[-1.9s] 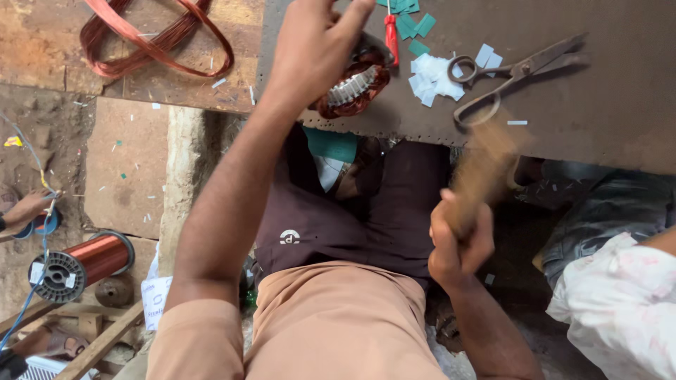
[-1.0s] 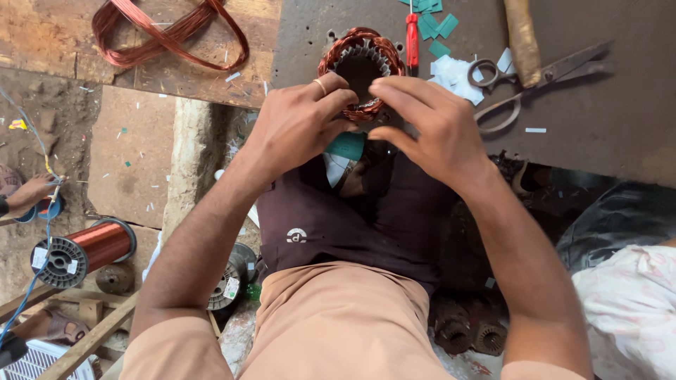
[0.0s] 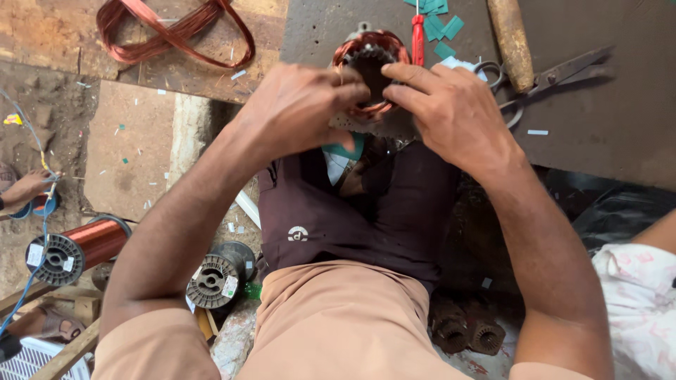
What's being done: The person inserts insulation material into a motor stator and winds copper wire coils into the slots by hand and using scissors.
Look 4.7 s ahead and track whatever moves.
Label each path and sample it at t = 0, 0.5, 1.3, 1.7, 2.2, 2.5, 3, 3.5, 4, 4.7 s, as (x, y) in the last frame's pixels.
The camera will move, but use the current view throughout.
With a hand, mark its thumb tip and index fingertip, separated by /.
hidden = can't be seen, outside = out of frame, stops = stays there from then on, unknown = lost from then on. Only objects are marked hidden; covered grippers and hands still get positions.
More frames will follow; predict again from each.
round stator with copper windings: (371, 74) (369, 83) (371, 81) (367, 87) (367, 91) (371, 89) (372, 89) (368, 87) (365, 92) (370, 96)
left hand: (347, 140)/(357, 97) (354, 131)/(355, 108) (359, 129)/(359, 105) (346, 134)/(357, 103) (353, 137)/(355, 113) (345, 130)/(362, 109) (335, 110)/(360, 106) (344, 140)/(360, 108) (340, 152)/(364, 107) (352, 138)/(356, 116)
right hand: (413, 110)/(388, 92) (366, 135)/(372, 108) (372, 135)/(374, 108) (384, 140)/(371, 102) (361, 143)/(372, 115) (359, 136)/(372, 116) (367, 145)/(371, 114) (370, 144)/(373, 112) (404, 118)/(383, 105) (359, 143)/(371, 121)

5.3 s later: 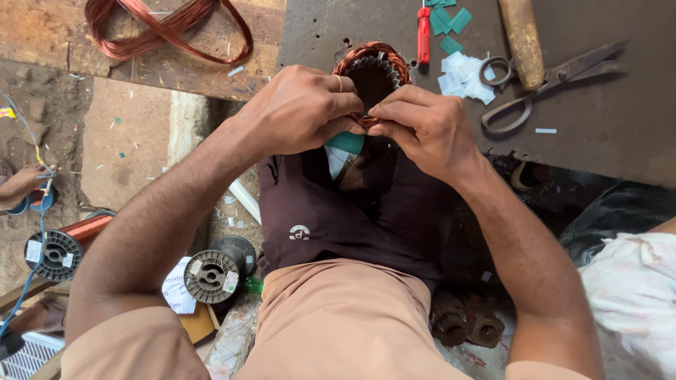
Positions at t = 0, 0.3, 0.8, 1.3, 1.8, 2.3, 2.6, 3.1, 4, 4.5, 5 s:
round stator with copper windings: (371, 85) (373, 85) (372, 85) (369, 88) (369, 88) (443, 214) hidden hidden hidden hidden hidden
left hand: (358, 131)/(360, 108) (354, 143)/(363, 105) (357, 136)/(361, 108) (362, 108)/(347, 70) (358, 65)/(320, 66) (337, 51)/(329, 51) (345, 39)/(337, 43) (339, 38)/(335, 49) (359, 49)/(354, 53) (362, 48)/(355, 53) (364, 46)/(355, 51)
right hand: (368, 129)/(374, 111) (382, 133)/(377, 109) (367, 134)/(374, 111) (397, 102)/(399, 93) (383, 86)/(405, 65) (454, 253)/(464, 217) (452, 188)/(460, 183) (412, 197)/(419, 197) (503, 233)/(500, 227) outside outside

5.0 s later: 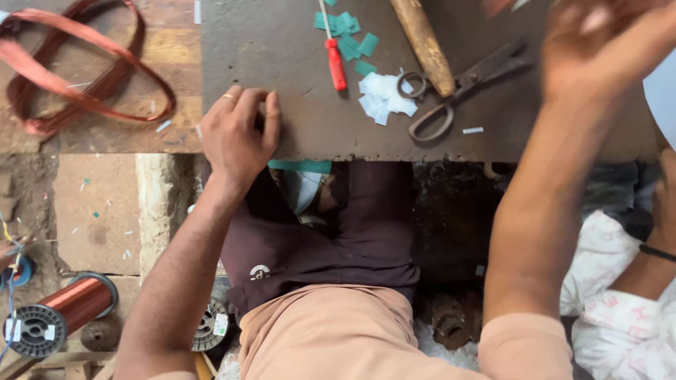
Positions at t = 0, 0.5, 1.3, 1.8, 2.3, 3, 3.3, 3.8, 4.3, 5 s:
red stator core with white lettering: hidden (276, 106) (260, 117) stops
copper wire coil: (74, 65) (74, 65) (74, 65) (61, 87) (50, 107) (295, 235) (324, 215) (338, 245) (347, 243) (335, 216)
left hand: (273, 95)/(267, 100) (274, 113)/(258, 82) (248, 132)/(232, 106) unknown
right hand: outside/(591, 18) (366, 92)/(344, 130) (342, 125)/(344, 139) (343, 130)/(347, 143) (343, 130)/(348, 141) (299, 231)/(300, 221) (338, 218)/(333, 209) (354, 247)/(349, 236) (431, 250)/(419, 245) (422, 198)/(403, 213)

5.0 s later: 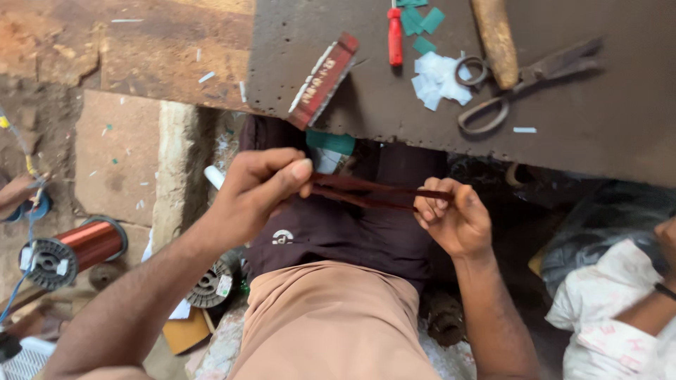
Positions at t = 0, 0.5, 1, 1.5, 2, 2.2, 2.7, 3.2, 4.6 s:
copper wire coil: (370, 193) (360, 182) (367, 172) (389, 181) (438, 186) (434, 182) (363, 103) (349, 93) (340, 106)
left hand: (309, 169)/(307, 197) (318, 145)/(324, 175) (350, 190)/(356, 178) (327, 157)/(331, 149) (323, 74)/(306, 36) (299, 73)/(293, 51) (307, 90)/(308, 83) (304, 82)/(301, 78) (302, 71)/(311, 68)
right hand: (470, 190)/(446, 202) (425, 190)/(422, 180) (360, 203)/(361, 194) (375, 207)/(380, 197) (409, 190)/(417, 186) (398, 182)/(409, 179) (329, 115)/(343, 110) (327, 114)/(338, 107) (346, 94)/(351, 86)

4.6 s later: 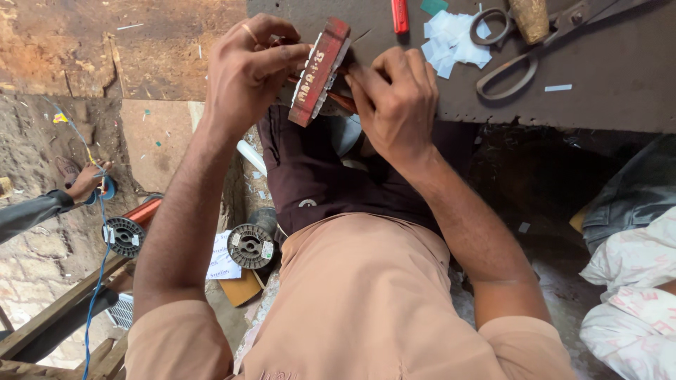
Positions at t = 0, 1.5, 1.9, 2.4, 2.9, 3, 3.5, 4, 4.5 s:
green insulation piece: hidden (356, 144) (349, 151) (346, 71) hidden hidden hidden hidden hidden
green insulation piece: (433, 5) (433, 5) (433, 5) (433, 5) (433, 5) (433, 5) (429, 5) (443, 105) (442, 120)
left hand: (300, 55)/(308, 51) (338, 150)/(339, 130) (320, 153)/(320, 147) (309, 51)/(310, 40) (306, 54)/(314, 43) (306, 56)/(313, 43) (305, 52)/(308, 42) (298, 47)/(304, 37) (314, 140)/(314, 128)
right hand: (348, 76)/(352, 67) (359, 153)/(362, 133) (364, 147)/(370, 137) (344, 78)/(351, 70) (352, 78)/(350, 64) (355, 83)/(345, 60) (421, 30)/(422, 12) (441, 114)/(436, 105) (439, 124)/(447, 119)

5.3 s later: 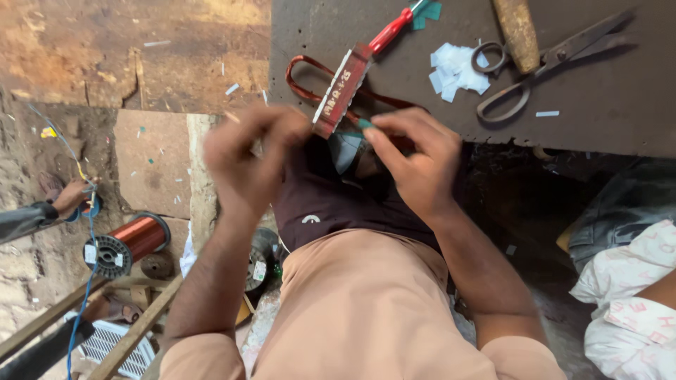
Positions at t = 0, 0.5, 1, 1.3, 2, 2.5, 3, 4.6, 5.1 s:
red stator core with white lettering: (342, 92) (335, 89) (332, 89) (332, 92) (335, 100) (324, 97) (340, 104) (340, 104) hidden
copper wire coil: (359, 100) (360, 92) (364, 95) (363, 99) (366, 115) (375, 134) (387, 143) (408, 113) (421, 100)
green insulation piece: (364, 125) (350, 104) (358, 101) hidden hidden hidden hidden hidden hidden
left hand: (296, 122)/(296, 119) (311, 99)/(318, 88) (308, 96)/(319, 87) (309, 99)/(318, 91) (306, 74)/(306, 56) (314, 88)/(320, 81) (335, 46)/(349, 42) (467, 59)/(452, 60) (476, 41)/(450, 48)
right hand: (368, 141)/(375, 130) (347, 115)/(355, 106) (353, 116)/(355, 106) (356, 126)/(347, 107) (425, 147)/(414, 145) (442, 168)/(436, 165) (456, 174)/(458, 169) (423, 92)/(417, 78) (401, 120)/(396, 108)

